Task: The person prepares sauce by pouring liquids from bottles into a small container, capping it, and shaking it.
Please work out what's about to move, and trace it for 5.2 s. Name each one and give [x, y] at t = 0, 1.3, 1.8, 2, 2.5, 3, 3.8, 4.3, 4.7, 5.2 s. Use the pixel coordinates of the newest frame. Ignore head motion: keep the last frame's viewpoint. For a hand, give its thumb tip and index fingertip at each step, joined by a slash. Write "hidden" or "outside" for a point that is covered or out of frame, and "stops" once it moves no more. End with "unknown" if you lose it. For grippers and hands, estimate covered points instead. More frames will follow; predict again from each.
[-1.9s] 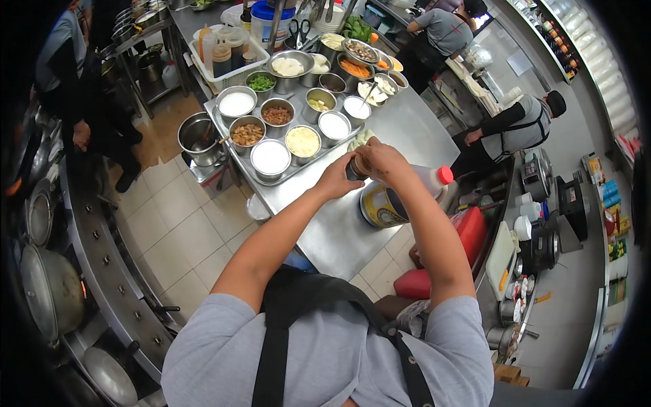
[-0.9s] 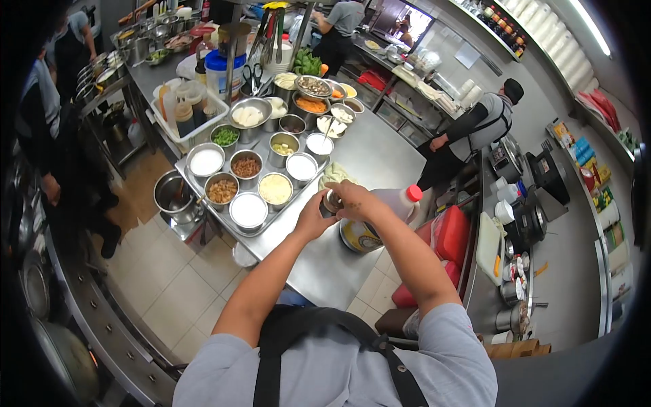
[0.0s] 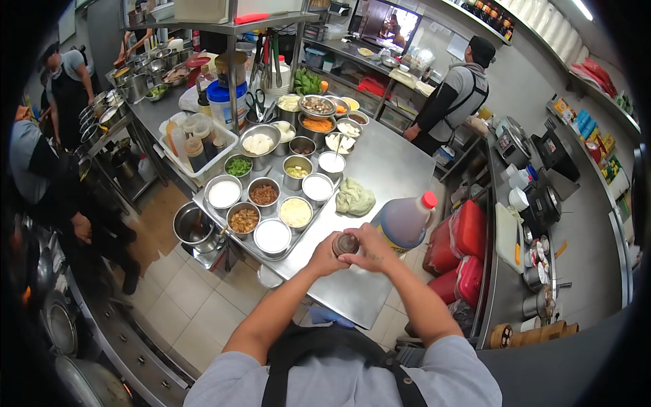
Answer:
squeeze bottle of reddish-brown sauce: [345, 246] [334, 289] [239, 291] [206, 281] [159, 200] [175, 126] [187, 146] [188, 145] hidden hidden
large plastic jug with red cap: [403, 222] [403, 222] [403, 222] [403, 222] [403, 222] [403, 222] [377, 212] [186, 104] [115, 121] [147, 202]
left hand: [353, 262]/[347, 237] [354, 318]/[346, 287] [236, 317]/[225, 280] [192, 297]/[183, 265] [157, 203]/[145, 187] [181, 117]/[169, 109] [188, 140]/[174, 131] [171, 140]/[167, 133] [143, 162]/[144, 167] [124, 270]/[125, 274]
right hand: [342, 260]/[348, 233] [336, 329]/[331, 293] [204, 313]/[201, 289] [165, 295]/[166, 270] [316, 217]/[352, 199] [427, 222]/[442, 225] [404, 178]/[411, 200] [198, 90]/[225, 93] [106, 116]/[122, 110] [144, 189]/[147, 196]

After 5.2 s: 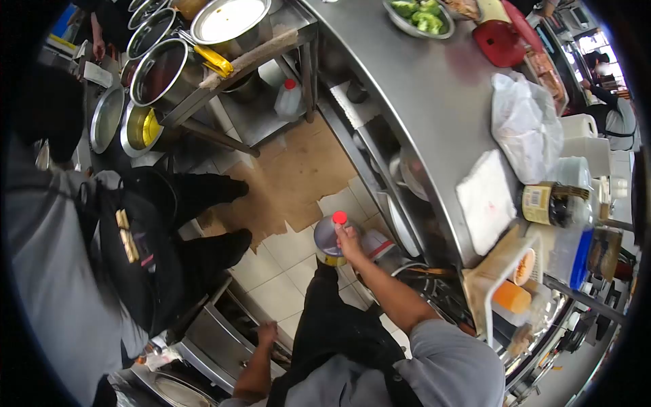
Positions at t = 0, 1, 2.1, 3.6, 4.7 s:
squeeze bottle of dark sauce with tan neck: [510, 341] [510, 341] [510, 341] outside outside
tan squeeze bottle nozzle cap: [519, 347] [519, 347] [519, 347] outside outside
left hand: [274, 321]/[276, 325] [280, 318]/[281, 320] [487, 353]/[487, 349] [581, 227]/[577, 172] unknown
right hand: [335, 224]/[338, 235] [317, 205]/[337, 203] outside/[497, 398] outside outside

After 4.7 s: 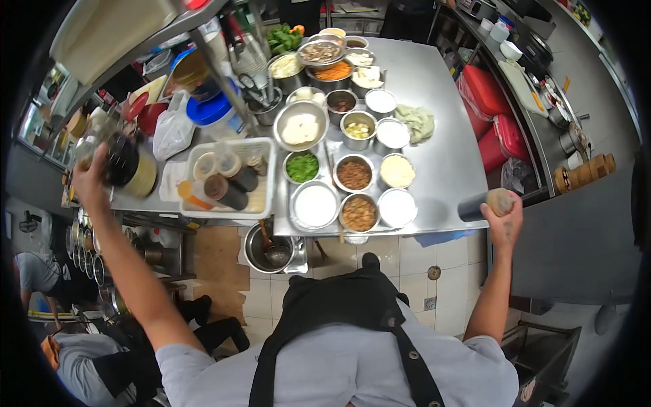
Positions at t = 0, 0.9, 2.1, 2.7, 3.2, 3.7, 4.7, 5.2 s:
squeeze bottle of dark sauce with tan neck: [482, 207] [453, 129] [459, 125] [462, 154] [468, 171] [458, 187] [461, 190] [459, 193]
tan squeeze bottle nozzle cap: [499, 201] [455, 115] [458, 116] [466, 150] [474, 169] [473, 182] hidden hidden
large dark sauce bottle with gold flip cap: [117, 158] [422, 300] [480, 188] [467, 154] [468, 127] stops
left hand: [99, 149]/[96, 148] [467, 336]/[395, 309] [489, 185]/[485, 194] [475, 148]/[468, 157] [468, 150]/[455, 145] [479, 184]/[464, 177] [478, 192]/[468, 180] [480, 189]/[470, 181]
right hand: [485, 205]/[503, 192] [466, 191]/[476, 170] [486, 144]/[487, 115] [488, 162]/[481, 141] [492, 181]/[488, 157] [487, 195]/[488, 173] [496, 193]/[483, 170] [479, 193]/[471, 184]

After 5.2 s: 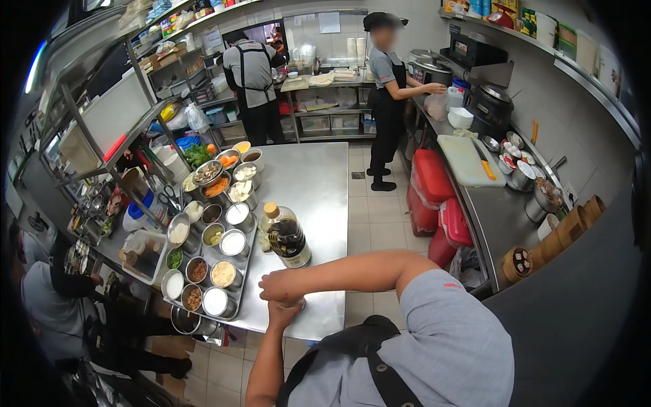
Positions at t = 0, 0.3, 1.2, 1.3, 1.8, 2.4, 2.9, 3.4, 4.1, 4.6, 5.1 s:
tan squeeze bottle nozzle cap: hidden hidden hidden hidden [281, 250] [321, 222] [297, 226] stops
large dark sauce bottle with gold flip cap: [286, 237] [286, 237] [286, 237] [286, 237] [286, 237] [286, 237] [286, 237] [286, 237] [286, 237] [307, 255] [360, 292]
left hand: [302, 300]/[292, 291] [303, 301]/[294, 292] [303, 302]/[293, 290] [304, 302]/[292, 289] [299, 303]/[284, 290] [298, 313]/[272, 294] [287, 344]/[268, 338] [281, 338]/[264, 329] [272, 297]/[248, 284] [293, 308]/[268, 291] [281, 307]/[255, 288]
right hand: [280, 303]/[271, 294] [282, 304]/[275, 288] [287, 298]/[280, 293] [286, 298]/[275, 292] [287, 267]/[274, 237] [326, 225]/[317, 211] [301, 225]/[287, 217] [313, 232]/[315, 209] [265, 256]/[271, 237] [315, 253]/[315, 253] [360, 286]/[369, 293]

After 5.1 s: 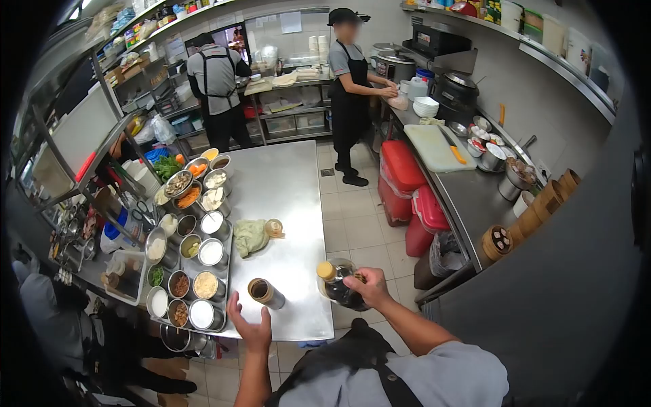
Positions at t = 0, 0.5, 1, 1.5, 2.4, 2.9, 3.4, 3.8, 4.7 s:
large dark sauce bottle with gold flip cap: [344, 286] [363, 324] [386, 343] [388, 357] [306, 393] [308, 389] [329, 385] [326, 386] outside
left hand: [267, 311]/[239, 295] [344, 317]/[339, 310] [367, 338]/[356, 333] [375, 353]/[365, 347] [312, 379]/[311, 357] [305, 369]/[308, 352] [323, 372]/[334, 361] [318, 383]/[332, 368] [270, 304]/[259, 278]
right hand: [343, 280]/[352, 287] [356, 326]/[364, 326] [376, 348]/[385, 348] [382, 361]/[389, 360] [317, 385]/[327, 395] [310, 379]/[318, 388] [322, 379]/[330, 379] [320, 383]/[328, 384] [271, 406]/outside

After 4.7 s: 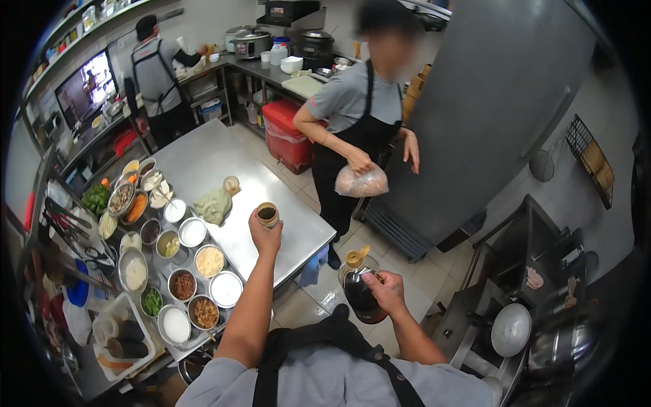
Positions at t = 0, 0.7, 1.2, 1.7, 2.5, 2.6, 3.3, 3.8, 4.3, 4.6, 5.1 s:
squeeze bottle of dark sauce with tan neck: [267, 218] [280, 246] [277, 247] [277, 247] [275, 248] [275, 248] [274, 248] [274, 247] [270, 246] [267, 245] [259, 244]
large dark sauce bottle with gold flip cap: [362, 289] [319, 269] [310, 267] [310, 265] [307, 265] [306, 265] [308, 264] [305, 264] [303, 262] [297, 259] [287, 225]
left hand: [281, 223]/[258, 209] [290, 254]/[265, 240] [285, 255]/[260, 243] stops
right hand: [363, 276]/[367, 286] [302, 252]/[327, 261] [288, 255]/[315, 256] [287, 255]/[314, 254] [282, 255]/[314, 255] [282, 255]/[314, 254] [282, 254]/[312, 252] [281, 252]/[311, 254] [278, 252]/[309, 251] [273, 248]/[301, 249] [281, 203]/[295, 216]

